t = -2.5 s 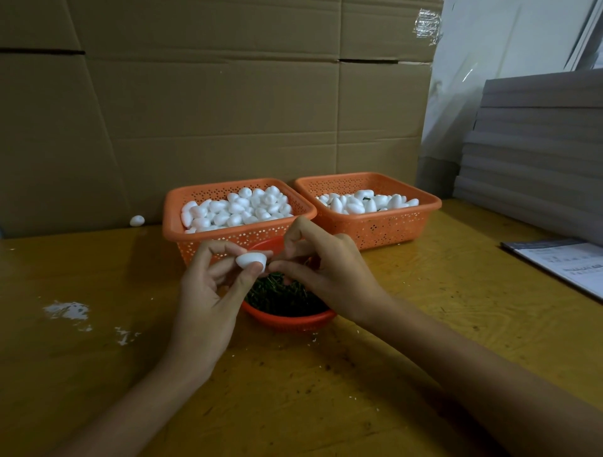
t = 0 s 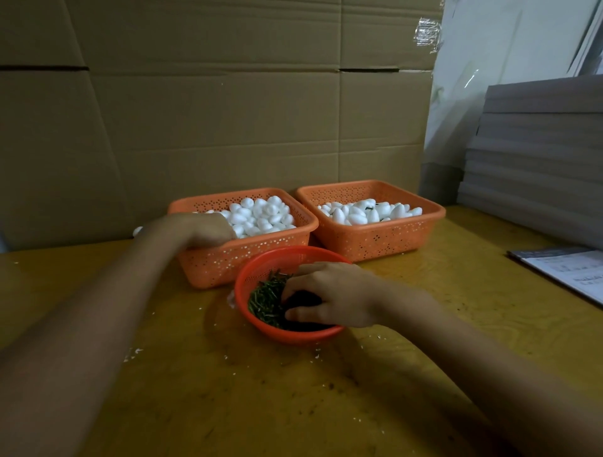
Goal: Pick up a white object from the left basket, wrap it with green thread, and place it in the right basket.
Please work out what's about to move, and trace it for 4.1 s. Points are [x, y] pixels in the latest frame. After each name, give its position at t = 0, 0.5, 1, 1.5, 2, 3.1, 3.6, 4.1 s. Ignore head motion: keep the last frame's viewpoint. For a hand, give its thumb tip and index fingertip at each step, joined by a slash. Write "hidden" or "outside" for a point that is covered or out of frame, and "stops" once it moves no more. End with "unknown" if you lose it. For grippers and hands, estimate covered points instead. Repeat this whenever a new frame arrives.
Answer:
white foam egg-shaped bud: hidden hidden [239, 234] [239, 281] [236, 285] [250, 300] [231, 285] [238, 285]
short green stem: hidden hidden hidden hidden [276, 281] [277, 276] [273, 276] [264, 286]
right hand: [288, 312]/[282, 297] [288, 313]/[283, 298] [286, 314]/[283, 301] [287, 296]/[291, 291] [291, 283]/[286, 277] [293, 276]/[284, 271] [286, 281]/[287, 272] [277, 289]/[279, 278]

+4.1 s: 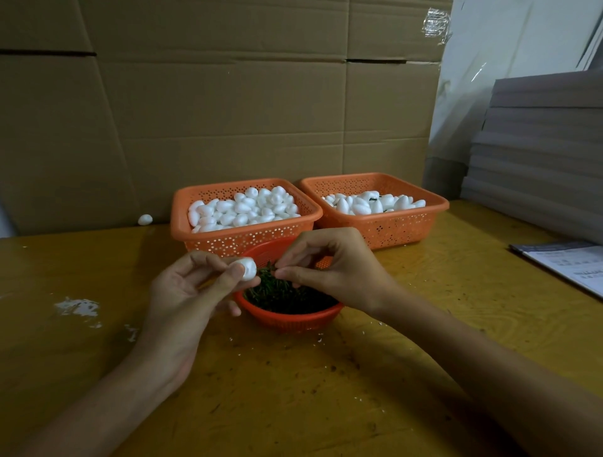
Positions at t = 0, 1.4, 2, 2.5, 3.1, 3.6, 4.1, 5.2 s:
white foam egg-shaped bud: [245, 269] [414, 202] hidden hidden hidden hidden hidden hidden
white foam egg-shaped bud: hidden hidden hidden hidden hidden [279, 208] [287, 266] [283, 262]
left hand: [237, 271]/[225, 265] [283, 311]/[288, 319] [279, 302]/[282, 294] unknown
right hand: [283, 274]/[284, 263] [422, 201]/[418, 196] [292, 294]/[284, 292] [293, 293]/[281, 287] [296, 291]/[282, 286] [294, 293]/[281, 286] [299, 296]/[297, 294] [302, 267]/[297, 255]

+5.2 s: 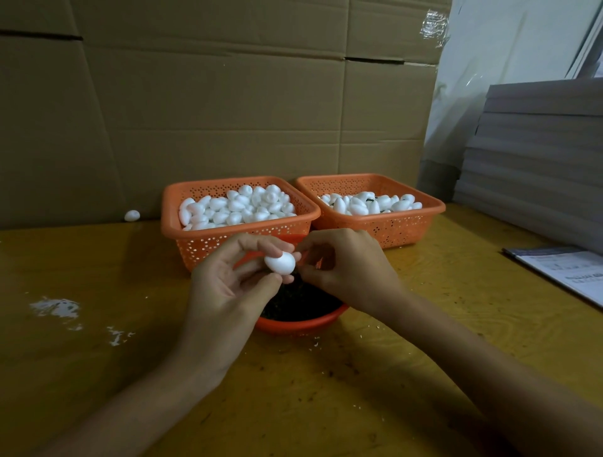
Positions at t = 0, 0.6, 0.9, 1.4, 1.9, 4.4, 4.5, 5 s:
white foam egg-shaped bud: [280, 262] [286, 267] [258, 241] [257, 240] [266, 249] hidden hidden hidden
white foam egg-shaped bud: hidden hidden hidden hidden hidden hidden [236, 210] [255, 252]
short green stem: hidden hidden [291, 236] [284, 243] [281, 255] hidden hidden hidden
left hand: [278, 278]/[281, 261] [287, 279]/[292, 267] [259, 249]/[255, 229] [253, 244]/[252, 227] [265, 258]/[262, 237] [233, 229]/[234, 223] [237, 223]/[239, 209] [262, 259]/[259, 239]
right hand: [299, 268]/[293, 255] [302, 263]/[306, 256] [304, 245]/[306, 238] [300, 251]/[297, 241] [287, 260]/[299, 248] [279, 310]/[276, 305] [280, 309]/[277, 303] [279, 275]/[289, 272]

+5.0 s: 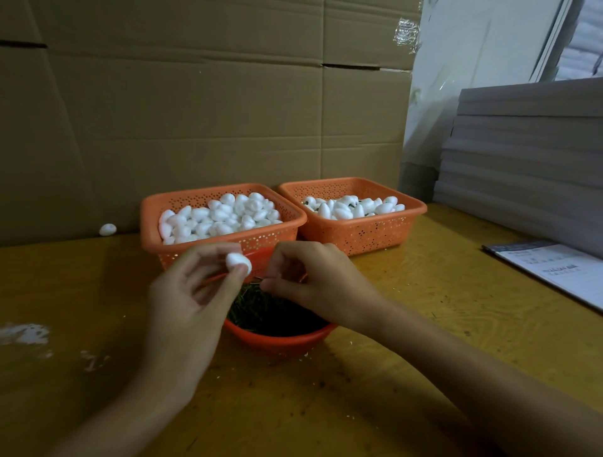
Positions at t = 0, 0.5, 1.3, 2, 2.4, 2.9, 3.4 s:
white foam egg-shaped bud: [238, 263] [242, 275] [236, 272] [236, 286] [232, 275] [235, 274] [239, 274]
short green stem: hidden hidden [266, 256] [263, 258] [259, 260] [266, 275] [266, 280]
left hand: [246, 270]/[242, 250] [247, 292]/[243, 268] [248, 290]/[234, 258] [257, 295]/[248, 272] [242, 280]/[232, 262] [244, 288]/[231, 262] [241, 284]/[230, 265]
right hand: [265, 284]/[275, 281] [265, 264]/[273, 265] [271, 262]/[281, 257] [270, 266]/[280, 261] [268, 268]/[274, 259] [277, 272]/[276, 269] [276, 279]/[273, 276]

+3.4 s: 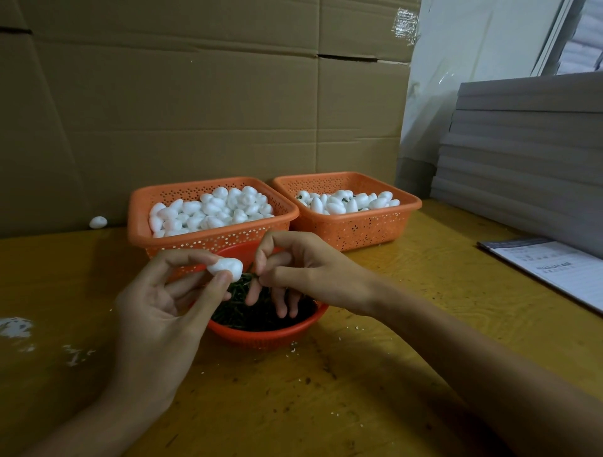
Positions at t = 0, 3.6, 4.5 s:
white foam egg-shaped bud: [226, 269] [349, 190] [349, 190]
left hand: [225, 279]/[214, 259] [200, 217]/[205, 208] [238, 300]/[226, 265]
right hand: [263, 274]/[260, 271] [264, 283]/[260, 278] [255, 289]/[259, 279]

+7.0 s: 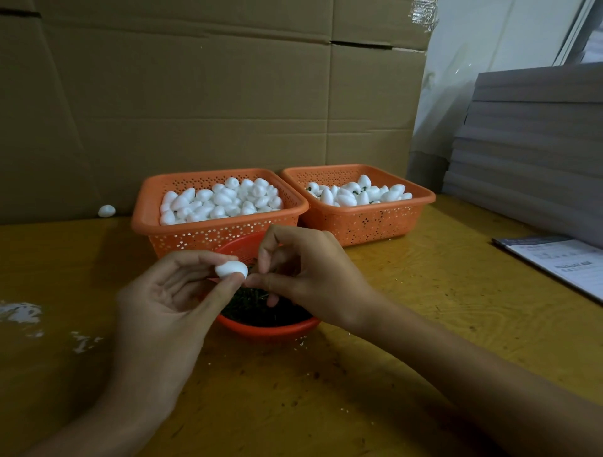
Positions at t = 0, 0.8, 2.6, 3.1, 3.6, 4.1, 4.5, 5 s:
white foam egg-shaped bud: [232, 269] [408, 176] hidden hidden hidden hidden hidden hidden
white foam egg-shaped bud: hidden hidden hidden [260, 247] [253, 269] [249, 264] [247, 264] [251, 272]
left hand: [236, 282]/[225, 257] [288, 325]/[287, 330] [216, 218]/[223, 206] [268, 263]/[281, 236] [266, 284]/[264, 254] [257, 279]/[255, 246] [257, 282]/[246, 246] [264, 290]/[248, 249]
right hand: [250, 279]/[269, 269] [411, 182]/[415, 182] [265, 306]/[260, 298] [266, 306]/[257, 291] [270, 302]/[260, 288] [268, 295]/[268, 286] [267, 297]/[268, 288] [270, 299]/[271, 291]

